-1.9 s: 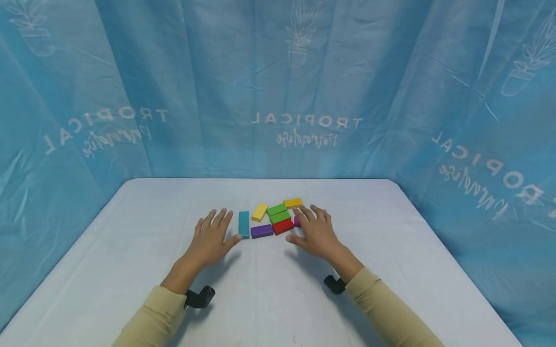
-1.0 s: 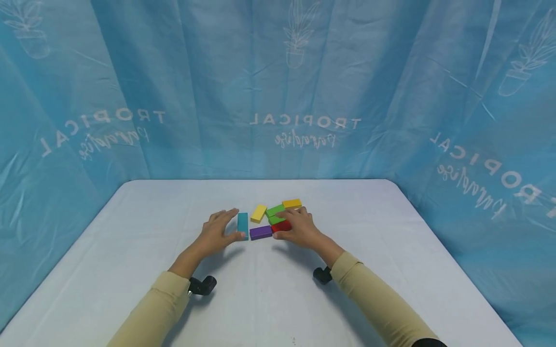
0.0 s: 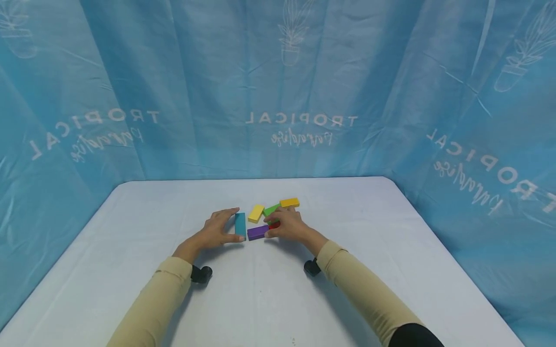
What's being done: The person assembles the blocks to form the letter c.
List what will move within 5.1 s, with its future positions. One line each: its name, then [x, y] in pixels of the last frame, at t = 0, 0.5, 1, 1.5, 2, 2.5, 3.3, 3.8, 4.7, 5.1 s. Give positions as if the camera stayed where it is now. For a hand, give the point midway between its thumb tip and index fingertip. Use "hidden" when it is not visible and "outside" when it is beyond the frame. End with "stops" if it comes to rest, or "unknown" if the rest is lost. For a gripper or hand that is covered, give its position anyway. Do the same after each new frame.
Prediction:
teal block: [240, 226] [240, 226] [241, 225] [239, 226] [237, 232] [241, 242] [247, 262] [248, 266] stops
purple block: [258, 232] [258, 233] [259, 233] [259, 233] [266, 237] [277, 251] [277, 281] [273, 292] [270, 294] [269, 295]
left hand: [237, 223] [236, 224] [236, 225] [235, 226] [234, 230] [237, 240] [243, 261] [245, 265] stops
right hand: [258, 228] [258, 230] [260, 231] [260, 230] [268, 236] [279, 253] [280, 287] [277, 297] [272, 300] [271, 300]

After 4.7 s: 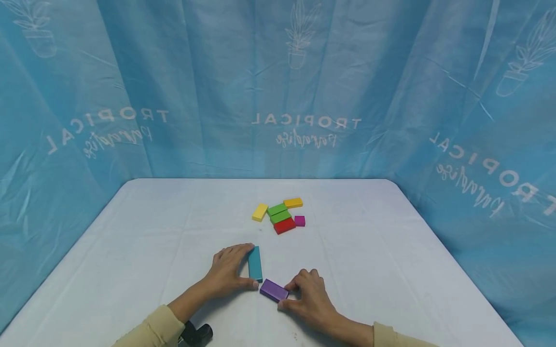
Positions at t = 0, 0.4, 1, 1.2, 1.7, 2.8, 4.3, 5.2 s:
right hand: [276, 295] [274, 296] [273, 296] [273, 296] [274, 296] [274, 297] [279, 226] [275, 204]

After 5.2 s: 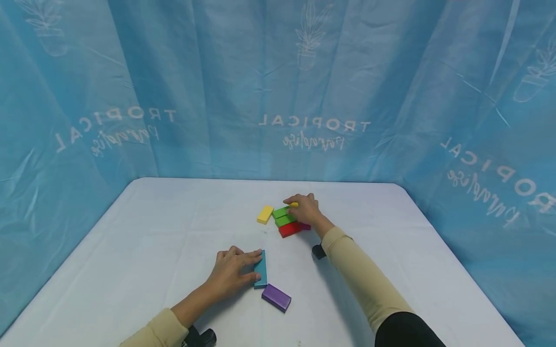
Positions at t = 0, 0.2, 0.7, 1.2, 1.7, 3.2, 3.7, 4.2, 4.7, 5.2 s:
green block: [281, 212] [281, 212] [283, 210] [286, 210] [287, 209] [285, 206] [275, 218] [267, 233] [267, 239] [266, 240]
right hand: [281, 206] [279, 207] [282, 207] [289, 207] [287, 208] [285, 205] [275, 215] [266, 227] [264, 233] [264, 234]

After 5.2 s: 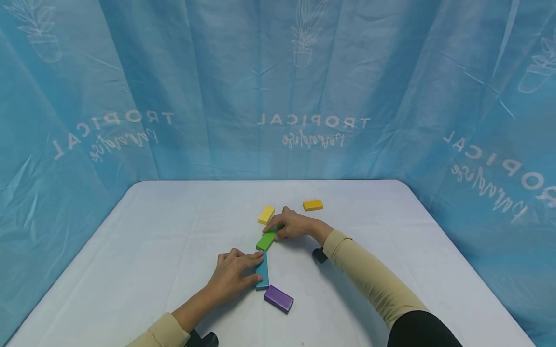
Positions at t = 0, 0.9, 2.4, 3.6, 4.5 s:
left hand: [257, 267] [257, 264] [262, 253] stops
right hand: [264, 235] [264, 235] [264, 233] [262, 208] [264, 213]

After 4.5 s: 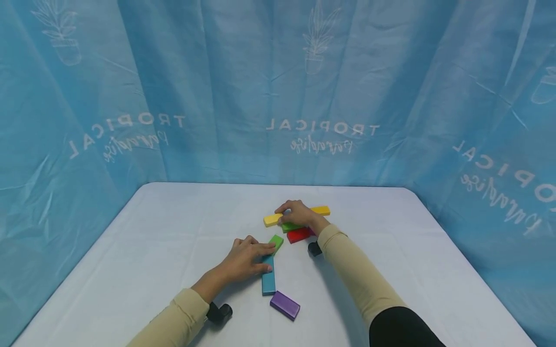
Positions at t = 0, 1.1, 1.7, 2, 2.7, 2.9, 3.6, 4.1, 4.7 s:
green block: [292, 227] [292, 227] [292, 227] [292, 227] [292, 227] [292, 227] [291, 215] stops
light yellow block: [274, 220] [276, 216] [285, 216] [293, 226] [302, 246] [299, 244] [293, 235] stops
red block: [299, 235] [299, 235] [299, 235] [299, 235] [299, 235] [297, 233] [291, 224] stops
right hand: [271, 217] [275, 215] [285, 216] [293, 226] [303, 244] [300, 241] [292, 232] stops

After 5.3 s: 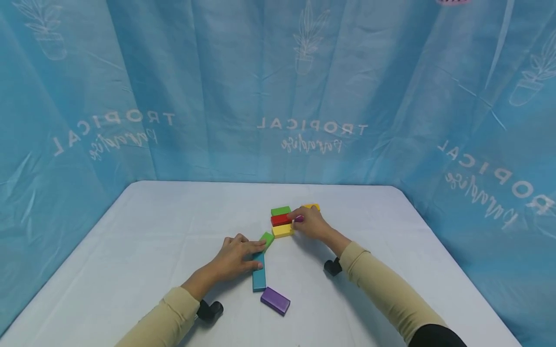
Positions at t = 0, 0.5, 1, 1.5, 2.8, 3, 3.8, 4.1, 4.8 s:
green block: [281, 211] [281, 211] [281, 211] [281, 211] [291, 203] [295, 207] [304, 262] [308, 286] [306, 310]
right hand: [285, 221] [290, 214] [286, 209] [283, 210] [290, 204] [295, 207] [304, 263] [309, 288] [307, 310]

